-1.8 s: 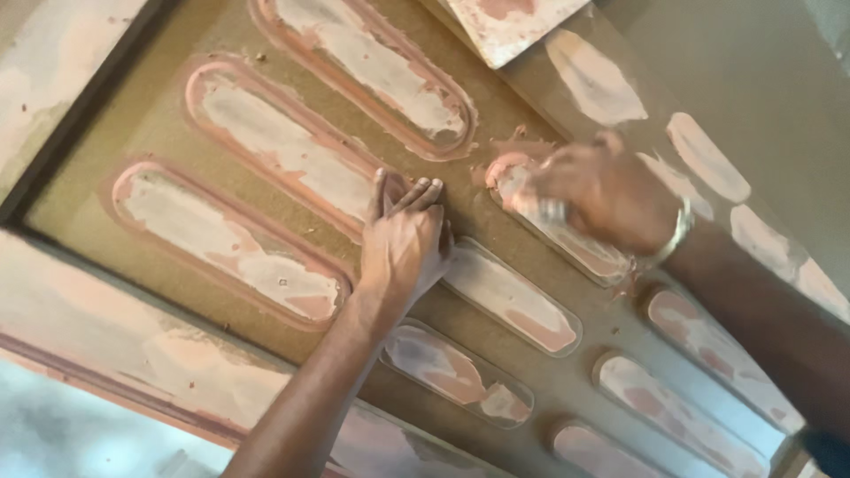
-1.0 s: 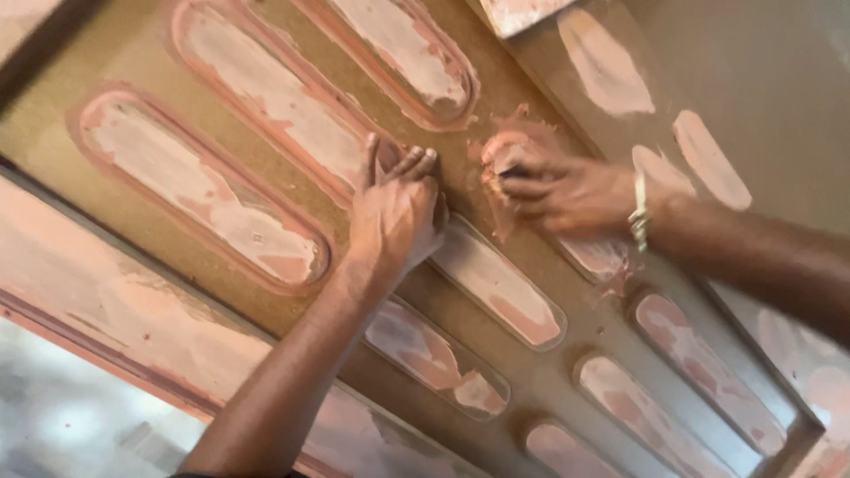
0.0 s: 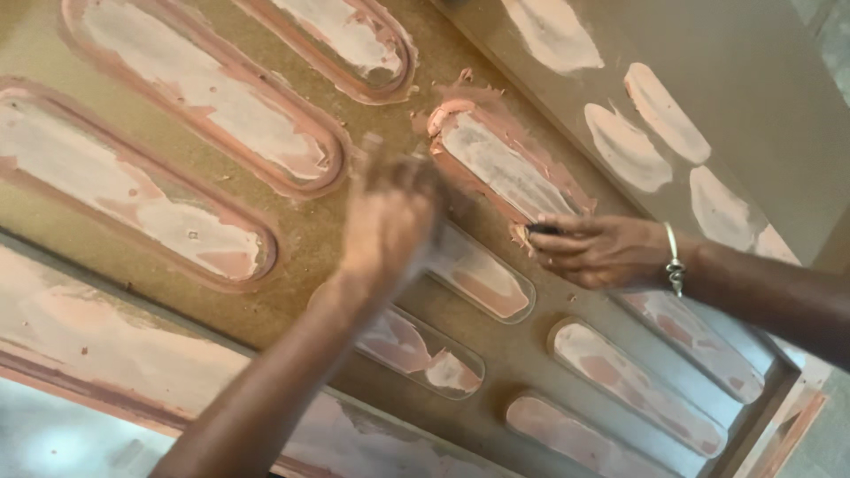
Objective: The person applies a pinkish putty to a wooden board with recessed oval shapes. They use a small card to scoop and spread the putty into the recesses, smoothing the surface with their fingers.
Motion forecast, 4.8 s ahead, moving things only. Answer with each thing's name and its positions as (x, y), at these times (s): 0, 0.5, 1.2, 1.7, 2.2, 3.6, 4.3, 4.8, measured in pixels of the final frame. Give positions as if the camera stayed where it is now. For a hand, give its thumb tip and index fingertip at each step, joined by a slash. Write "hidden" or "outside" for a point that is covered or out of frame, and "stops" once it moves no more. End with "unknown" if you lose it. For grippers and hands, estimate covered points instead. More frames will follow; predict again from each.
small shiny putty card: (531, 234) (557, 234) (483, 195) (333, 153) (344, 205) (338, 244) (488, 323) (512, 357)
left hand: (425, 228)/(429, 179) (488, 265)/(492, 250) (456, 211)/(461, 203) (286, 158)/(306, 129) (303, 175)/(325, 163) (312, 209)/(348, 199) (473, 287)/(503, 283) (500, 311)/(532, 307)
right hand: (571, 259)/(535, 246) (594, 278)/(568, 264) (562, 229)/(569, 217) (441, 183)/(502, 156) (433, 212)/(416, 135) (492, 210)/(436, 174) (566, 367)/(552, 330) (567, 434)/(553, 352)

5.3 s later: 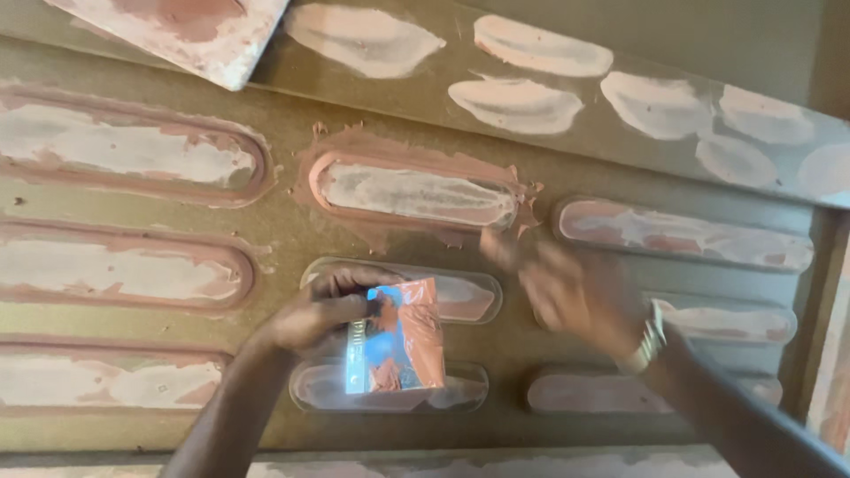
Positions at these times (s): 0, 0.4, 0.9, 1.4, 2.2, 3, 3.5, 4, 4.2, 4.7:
small shiny putty card: (396, 337) (425, 321) (382, 313) (432, 359) (438, 371) (199, 144) (212, 183) (294, 244) (323, 285) (245, 234)
left hand: (377, 311)/(402, 287) (392, 291)/(415, 270) (359, 282)/(383, 265) (417, 330)/(452, 314) (412, 336)/(449, 326) (132, 126)/(160, 98) (152, 180)/(176, 152) (256, 233)/(294, 201) (282, 259)/(312, 224) (194, 226)/(220, 201)
right hand: (527, 280)/(490, 235) (520, 243)/(504, 193) (455, 293)/(462, 244) (516, 431)/(477, 355) (514, 363)/(490, 302) (295, 108)/(279, 70) (286, 68)/outside (374, 220)/(261, 191) (377, 288)/(335, 231) (290, 166)/(313, 98)

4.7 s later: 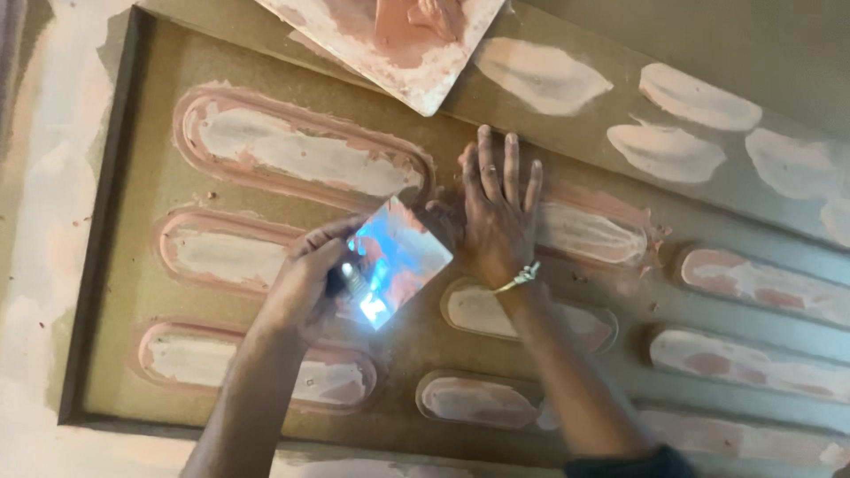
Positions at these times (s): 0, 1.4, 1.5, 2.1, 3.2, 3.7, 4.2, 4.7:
small shiny putty card: (393, 262) (431, 328) (425, 326) (422, 341) (581, 390) (551, 354) (601, 364) (571, 364)
left hand: (354, 249)/(375, 229) (395, 308)/(415, 287) (395, 308)/(415, 284) (399, 324)/(424, 300) (557, 354)/(580, 338) (525, 334)/(542, 313) (580, 338)/(599, 321) (552, 339)/(568, 326)
right hand: (438, 206)/(471, 151) (484, 263)/(505, 180) (477, 266)/(480, 188) (505, 346)/(471, 312) (665, 432)/(651, 359) (646, 275)/(638, 218) (659, 363)/(647, 327) (648, 348)/(640, 301)

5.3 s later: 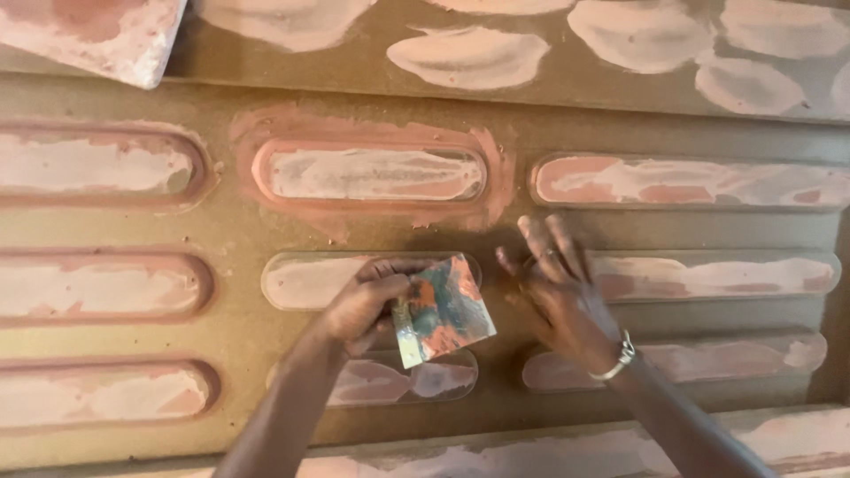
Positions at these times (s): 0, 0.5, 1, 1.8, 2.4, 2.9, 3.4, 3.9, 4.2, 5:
small shiny putty card: (444, 311) (406, 308) (325, 323) (364, 310) (304, 323) (197, 344) (282, 339) (411, 411) (333, 355) (415, 445)
left hand: (415, 288)/(439, 272) (365, 285)/(387, 259) (286, 315)/(309, 281) (330, 293)/(357, 269) (261, 308)/(284, 273) (159, 341)/(185, 301) (241, 336)/(268, 299) (377, 382)/(400, 356) (297, 350)/(315, 315) (378, 419)/(406, 383)
right hand: (512, 295)/(507, 247) (435, 189)/(392, 144) (393, 163)/(331, 156) (452, 268)/(457, 215) (340, 193)/(354, 127) (281, 242)/(280, 160) (505, 242)/(439, 215) (471, 444)/(437, 405) (416, 316)/(373, 259) (472, 439)/(490, 394)

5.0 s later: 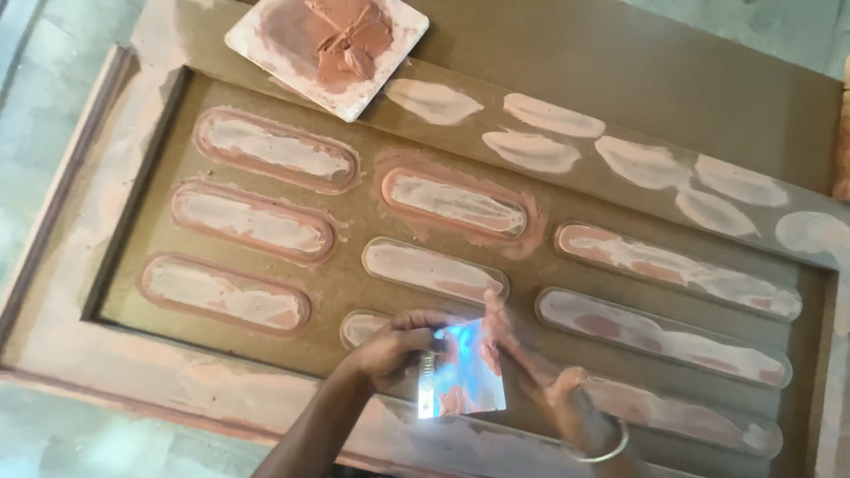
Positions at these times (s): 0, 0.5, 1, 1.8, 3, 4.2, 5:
small shiny putty card: (461, 369) (425, 209) (383, 53) (352, 57) (274, 49) (265, 99) (426, 245)
square white putty tray: (327, 40) (327, 40) (351, 16) (316, 76) (301, 70) (293, 70) (306, 115)
left hand: (439, 340)/(461, 325) (400, 253)/(410, 239) (236, 11)/outside (244, 130)/(220, 86) (253, 139)/(219, 90) (265, 150)/(211, 90) (348, 280)/(344, 238)
right hand: (507, 342)/(525, 283) (432, 243)/(430, 236) (390, 34)/(382, 26) (353, 64)/(370, 77) (278, 82)/(272, 78) (272, 96)/(279, 95) (449, 260)/(441, 244)

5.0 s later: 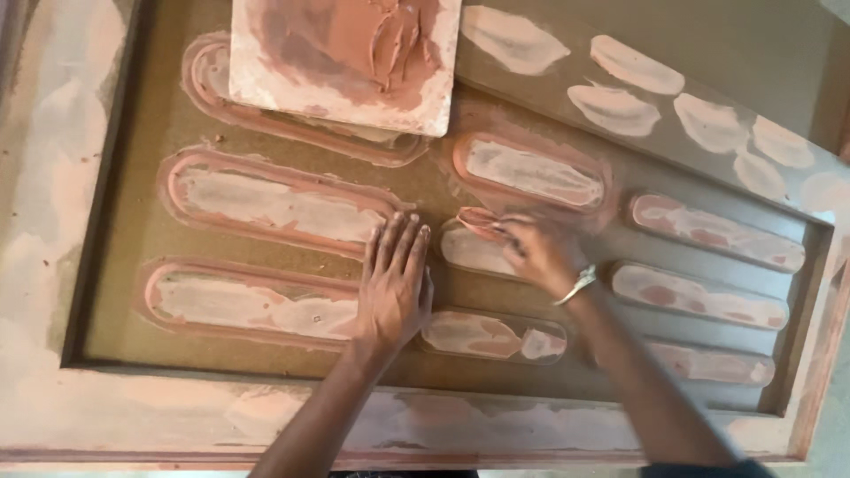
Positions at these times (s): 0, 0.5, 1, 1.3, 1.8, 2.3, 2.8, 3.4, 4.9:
small shiny putty card: (486, 224) (555, 240) (570, 228) (596, 230) (536, 251) (473, 243) (466, 277) (521, 291) (568, 298)
left hand: (422, 273)/(421, 227) (469, 285)/(457, 239) (485, 297)/(484, 252) (489, 299)/(488, 255) (457, 289)/(450, 248) (445, 312)/(422, 257) (449, 317)/(426, 262) (443, 319)/(430, 260) (465, 307)/(461, 254)
right hand: (514, 245)/(503, 225) (559, 247)/(549, 233) (578, 237)/(568, 217) (588, 240)/(575, 231) (553, 263)/(532, 241) (498, 245)/(476, 245) (480, 298)/(480, 265) (521, 306)/(512, 280) (572, 315)/(564, 289)

